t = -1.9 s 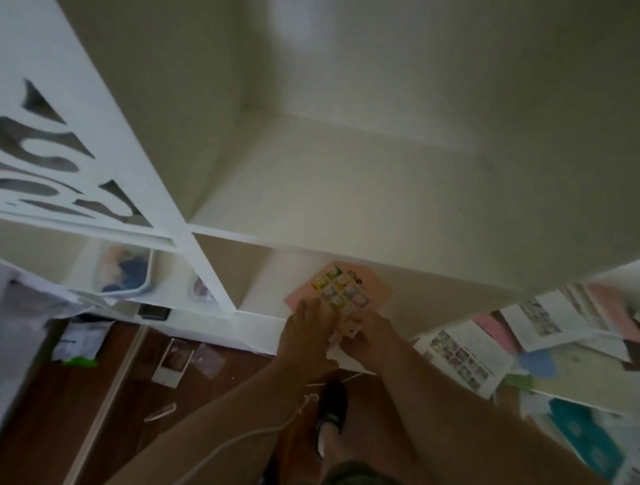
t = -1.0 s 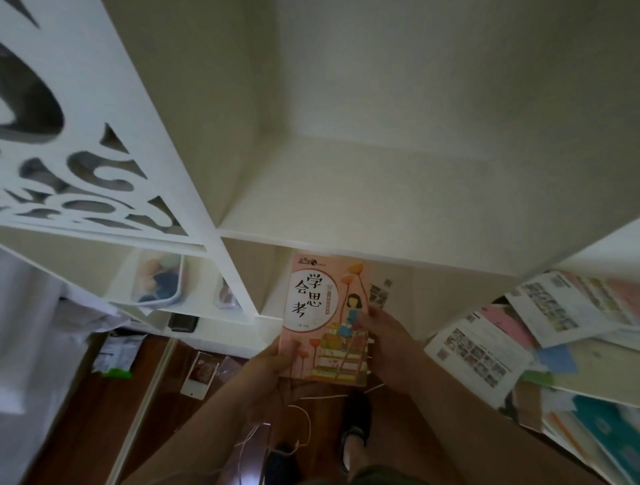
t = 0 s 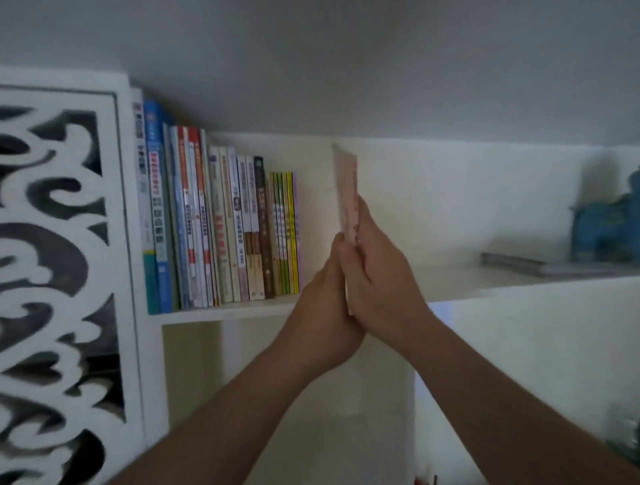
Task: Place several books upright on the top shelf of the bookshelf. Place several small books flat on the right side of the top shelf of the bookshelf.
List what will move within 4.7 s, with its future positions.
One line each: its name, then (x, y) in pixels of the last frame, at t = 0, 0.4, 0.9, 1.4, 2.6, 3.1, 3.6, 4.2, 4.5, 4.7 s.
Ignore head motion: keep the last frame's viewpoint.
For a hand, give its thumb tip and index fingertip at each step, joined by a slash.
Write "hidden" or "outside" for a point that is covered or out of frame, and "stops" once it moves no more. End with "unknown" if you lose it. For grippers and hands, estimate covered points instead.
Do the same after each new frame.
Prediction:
peach book with a girl on the cover: (347, 222) (298, 227) (306, 251) (306, 251) (306, 251) (306, 251) (306, 251) (306, 251) (306, 251) hidden
small lilac picture book (梁山伯与祝英台): outside outside outside outside outside outside outside outside (592, 368) outside
left hand: (371, 299)/(366, 244) (320, 335)/(318, 295) (294, 458)/(310, 459) outside outside outside outside outside unknown
right hand: (341, 234)/(351, 190) (290, 221)/(290, 199) (347, 444)/(337, 442) outside outside outside outside outside/(463, 478) unknown

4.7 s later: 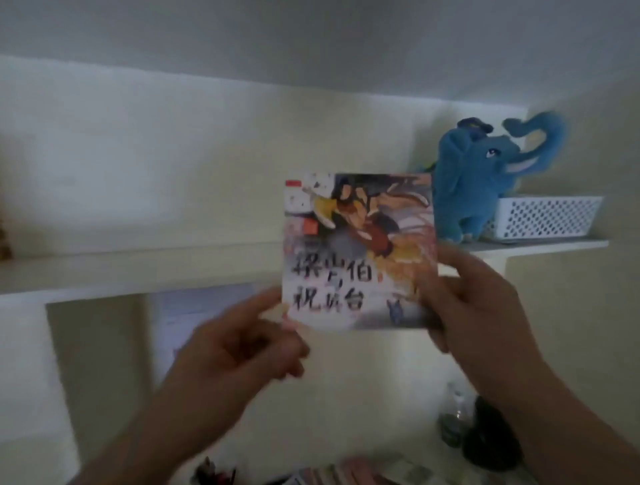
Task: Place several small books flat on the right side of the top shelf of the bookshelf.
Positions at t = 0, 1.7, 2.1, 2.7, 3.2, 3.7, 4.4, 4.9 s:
left hand: (326, 358)/(317, 302) outside outside outside outside/(215, 483) outside outside outside
right hand: (419, 268)/(413, 258) outside outside outside outside outside outside outside

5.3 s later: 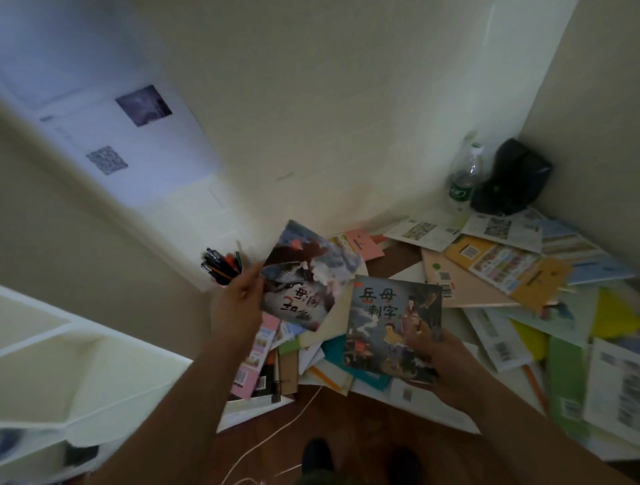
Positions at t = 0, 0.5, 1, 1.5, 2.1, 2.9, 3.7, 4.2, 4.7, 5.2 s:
small dark gray picture book (岳母刺字): (394, 328) (369, 304) (362, 266) (282, 264) (288, 276) (278, 276) (230, 307) hidden hidden hidden
small blue picture book (哪吒闹海): (308, 275) (326, 352) (354, 318) (326, 292) (335, 291) (323, 281) (275, 283) (254, 325) hidden hidden
small picture book with a giant (盘古开天辟地): (423, 233) (423, 233) (423, 233) (423, 233) (416, 230) (387, 239) (287, 325) (263, 360) (241, 341) hidden
left hand: (261, 279)/(272, 263) (358, 310)/(376, 267) (314, 287)/(319, 284) (307, 302)/(312, 291) (311, 300)/(314, 296) (306, 295)/(308, 290) (269, 341)/(268, 333) (246, 372)/(232, 347) (205, 349)/(207, 339) unknown
right hand: (403, 327)/(397, 323) (365, 321)/(360, 329) (381, 307)/(373, 310) (397, 278)/(395, 276) (437, 242)/(436, 245) (421, 256)/(419, 256) (301, 339)/(315, 338) (277, 353)/(266, 346) (253, 341)/(248, 338) unknown

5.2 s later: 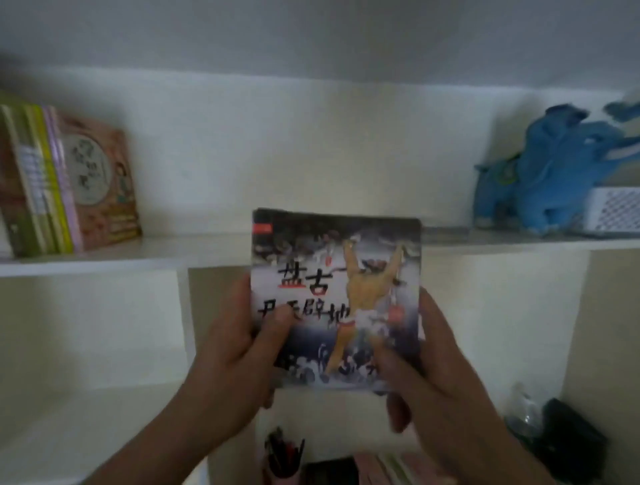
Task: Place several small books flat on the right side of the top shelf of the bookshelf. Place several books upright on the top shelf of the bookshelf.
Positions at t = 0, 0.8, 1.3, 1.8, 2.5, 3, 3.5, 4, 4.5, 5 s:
small picture book with a giant (盘古开天辟地): (336, 300) (409, 217) (413, 217) hidden hidden hidden hidden hidden hidden hidden
pink idiom book (成语填字): hidden hidden hidden outside outside outside outside outside (303, 445) (295, 456)
blue idiom book (成语故事): outside outside outside outside outside outside outside (328, 483) outside outside
left hand: (283, 302)/(288, 284) (366, 213)/(370, 214) (359, 213)/(358, 216) outside outside outside outside outside outside outside
right hand: (371, 346)/(395, 269) (439, 216)/(447, 224) (474, 223)/(463, 230) outside outside outside outside (362, 477)/(358, 475) outside/(290, 474) outside

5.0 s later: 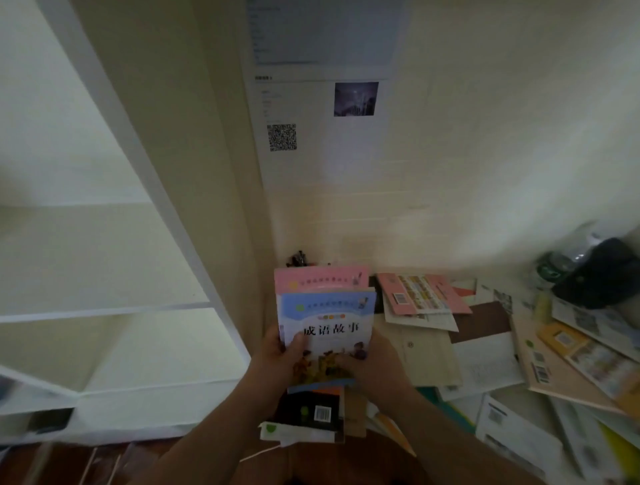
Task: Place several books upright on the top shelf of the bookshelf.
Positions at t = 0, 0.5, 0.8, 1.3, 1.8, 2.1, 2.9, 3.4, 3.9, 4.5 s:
pink idiom book (成语填字): (322, 282) hidden hidden hidden hidden hidden hidden hidden outside outside
blue idiom book (成语故事): (326, 340) (318, 350) (324, 378) outside hidden hidden hidden hidden outside outside
left hand: (304, 333)/(305, 321) (296, 354)/(294, 335) (318, 395)/(313, 367) unknown
right hand: (335, 358)/(338, 342) (326, 356)/(333, 354) (335, 385)/(329, 361) (126, 215)/(117, 91) unknown

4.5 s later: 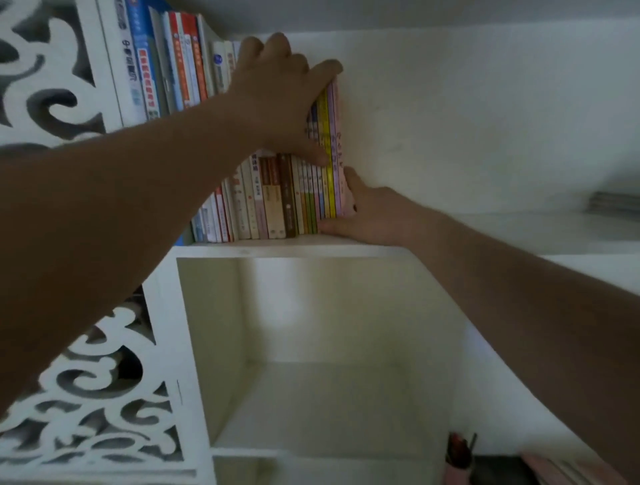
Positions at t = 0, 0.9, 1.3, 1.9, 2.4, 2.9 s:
left hand: (333, 161)/(336, 52) outside outside outside outside outside
right hand: (316, 222)/(333, 173) outside outside outside outside outside

